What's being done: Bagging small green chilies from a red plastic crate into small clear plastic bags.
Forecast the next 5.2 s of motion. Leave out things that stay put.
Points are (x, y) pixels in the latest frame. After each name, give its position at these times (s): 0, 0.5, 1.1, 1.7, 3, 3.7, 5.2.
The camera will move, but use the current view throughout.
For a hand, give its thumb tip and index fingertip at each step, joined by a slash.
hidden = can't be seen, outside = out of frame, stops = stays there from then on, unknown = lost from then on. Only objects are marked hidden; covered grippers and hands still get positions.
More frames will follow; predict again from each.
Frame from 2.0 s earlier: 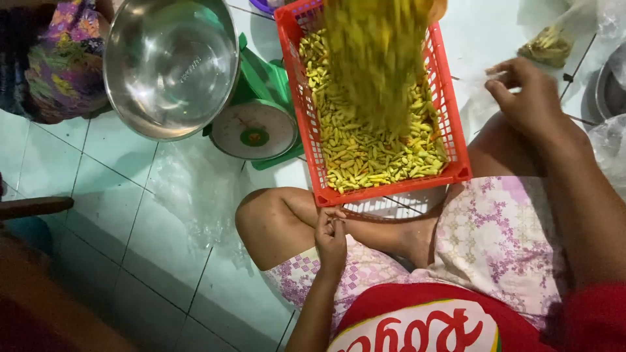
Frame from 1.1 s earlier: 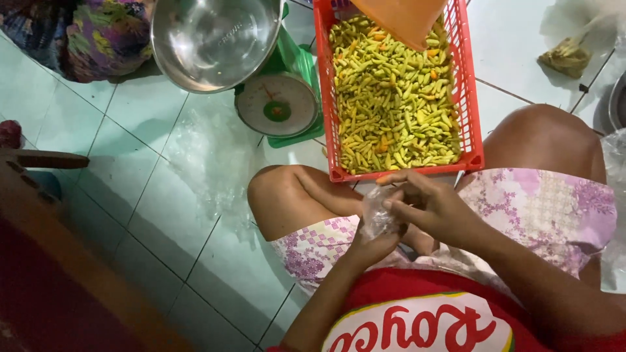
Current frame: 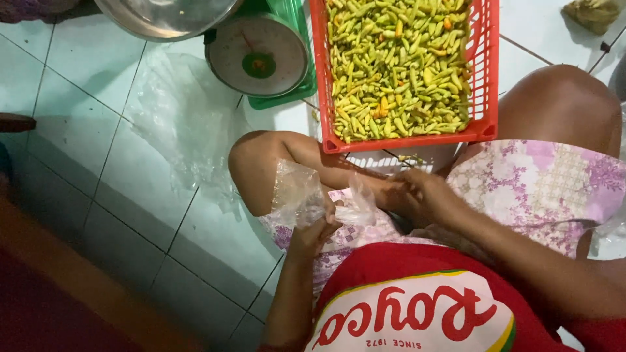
small clear plastic bag: (315, 198) (305, 203) (298, 195) (312, 191) (345, 69) (340, 69) (344, 78)
left hand: (337, 214)/(323, 229) (314, 225)/(318, 228) (317, 216)/(315, 218) (313, 213)/(323, 209) (370, 117)/(367, 96) (363, 107)/(366, 106) (372, 113)/(371, 103)
right hand: (405, 201)/(392, 184) (411, 160)/(413, 160) (416, 172)/(405, 160) (375, 191)/(372, 194) (371, 99)/(368, 88) (376, 87)/(376, 93) (395, 91)/(390, 79)

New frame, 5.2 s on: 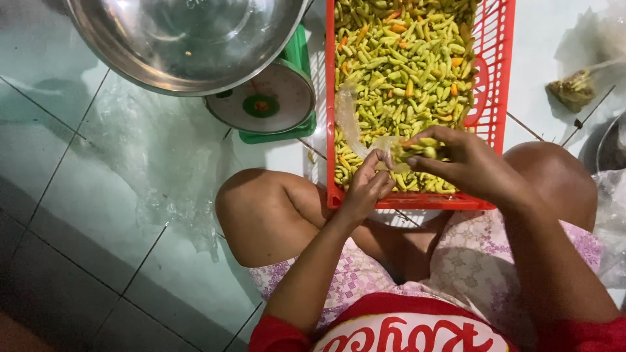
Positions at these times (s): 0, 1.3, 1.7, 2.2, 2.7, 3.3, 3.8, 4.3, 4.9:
small clear plastic bag: (362, 137) (360, 143) (362, 140) (359, 138) (360, 133) (365, 137) (372, 143) (371, 143) (383, 144)
handful of green chilies: hidden hidden hidden (405, 151) (400, 148) (408, 160) (402, 161) (409, 166) hidden
left hand: (388, 176)/(389, 167) (374, 168)/(376, 163) (373, 167)/(375, 162) (389, 171)/(389, 166) (390, 173)/(395, 151) (385, 181)/(400, 152) (376, 184)/(391, 157) (378, 183)/(390, 156) (386, 186)/(408, 161)
right hand: (420, 165)/(412, 149) (429, 141)/(421, 128) (420, 176)/(413, 159) (415, 158)/(409, 161) (404, 145)/(389, 137) (418, 173)/(407, 153) (418, 162)/(410, 144) (422, 165)/(416, 149) (440, 164)/(429, 145)

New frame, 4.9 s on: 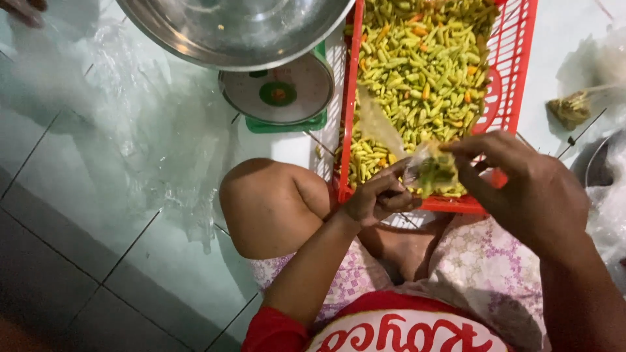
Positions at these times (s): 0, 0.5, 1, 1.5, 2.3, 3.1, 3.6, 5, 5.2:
small clear plastic bag: (403, 145) (391, 143) (386, 142) (387, 143) (390, 148) (373, 138) (378, 140) (389, 138) (397, 134)
handful of green chilies: hidden hidden hidden hidden (472, 164) (420, 154) (419, 164) (421, 157) (416, 161)
left hand: (401, 187)/(424, 164) (404, 191)/(419, 167) (405, 187)/(409, 166) (401, 182)/(401, 165) (395, 180)/(402, 157) (396, 179)/(412, 160) (392, 177)/(406, 167) (387, 175)/(399, 162) (390, 176)/(404, 156)
right hand: (462, 168)/(453, 149) (447, 153)/(439, 144) (440, 166)/(435, 157) (451, 153)/(446, 139) (469, 171)/(470, 157) (438, 180)/(420, 148) (436, 174)/(420, 153) (444, 160)/(438, 139) (443, 163)/(433, 146)

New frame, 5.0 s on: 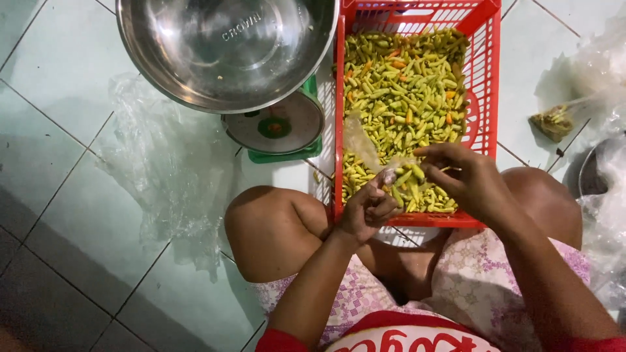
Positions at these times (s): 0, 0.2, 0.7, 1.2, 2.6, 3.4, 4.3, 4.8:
small clear plastic bag: (378, 158) (385, 155) (380, 164) (395, 173) (401, 194) (413, 192) (392, 196) (390, 194)
handful of green chilies: hidden hidden hidden hidden hidden hidden (451, 193) (429, 176)
left hand: (378, 192)/(388, 180) (382, 193)/(393, 175) (387, 197)/(398, 175) (393, 205)/(403, 177) (378, 219)/(377, 217) (414, 228)/(416, 218) (416, 219)/(426, 202) (418, 217)/(433, 191)
right hand: (430, 176)/(423, 157) (429, 179)/(419, 163) (434, 183)/(424, 168) (444, 193)/(439, 180) (429, 171)/(436, 156) (443, 187)/(438, 174) (464, 203)/(452, 193) (446, 188)/(432, 180)

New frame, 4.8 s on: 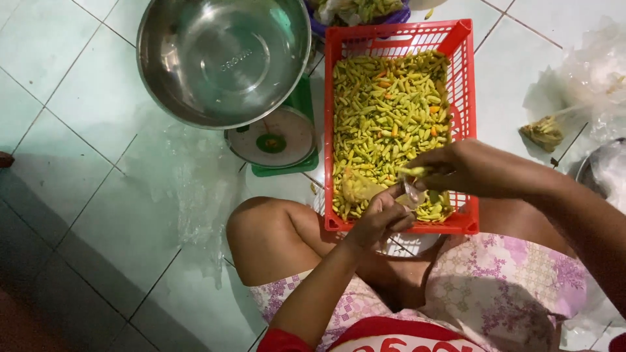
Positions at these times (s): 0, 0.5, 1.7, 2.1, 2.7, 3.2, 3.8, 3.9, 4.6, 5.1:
small clear plastic bag: (379, 192) (386, 190) (387, 182) (382, 173) (387, 180) (380, 173) (379, 171) (378, 172) (389, 174) (382, 174)
handful of green chilies: hidden hidden hidden hidden (433, 179) (412, 181) hidden hidden hidden hidden
left hand: (405, 211)/(419, 188) (410, 211)/(424, 180) (376, 196)/(380, 189) (380, 187)/(380, 183) (388, 194)/(388, 189) (389, 192)/(387, 187) (387, 190)/(384, 187) (386, 190)/(381, 187) (378, 192)/(386, 172) (375, 192)/(384, 175)
right hand: (428, 183)/(416, 177) (444, 187)/(422, 175) (390, 188)/(382, 178) (407, 178)/(403, 178) (428, 196)/(416, 183) (411, 190)/(395, 170) (411, 186)/(396, 172) (410, 187)/(392, 169) (432, 171)/(422, 166) (414, 209)/(410, 196)

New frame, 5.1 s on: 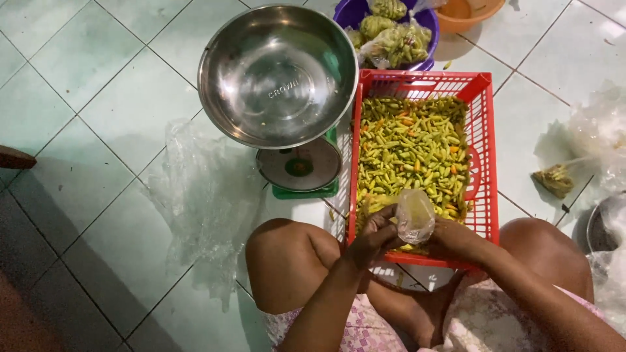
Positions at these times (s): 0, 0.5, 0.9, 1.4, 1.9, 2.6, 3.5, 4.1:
left hand: (399, 230)/(408, 215) (403, 234)/(408, 224) (406, 228)/(417, 214) (411, 231)/(418, 221) (409, 231)/(417, 216) stops
right hand: (428, 252)/(423, 239) (466, 210)/(451, 217) (452, 235)/(437, 222) (428, 224)/(420, 216) (433, 220)/(418, 209) (447, 237)/(447, 228) (435, 251)/(431, 241) (467, 238)/(452, 219)

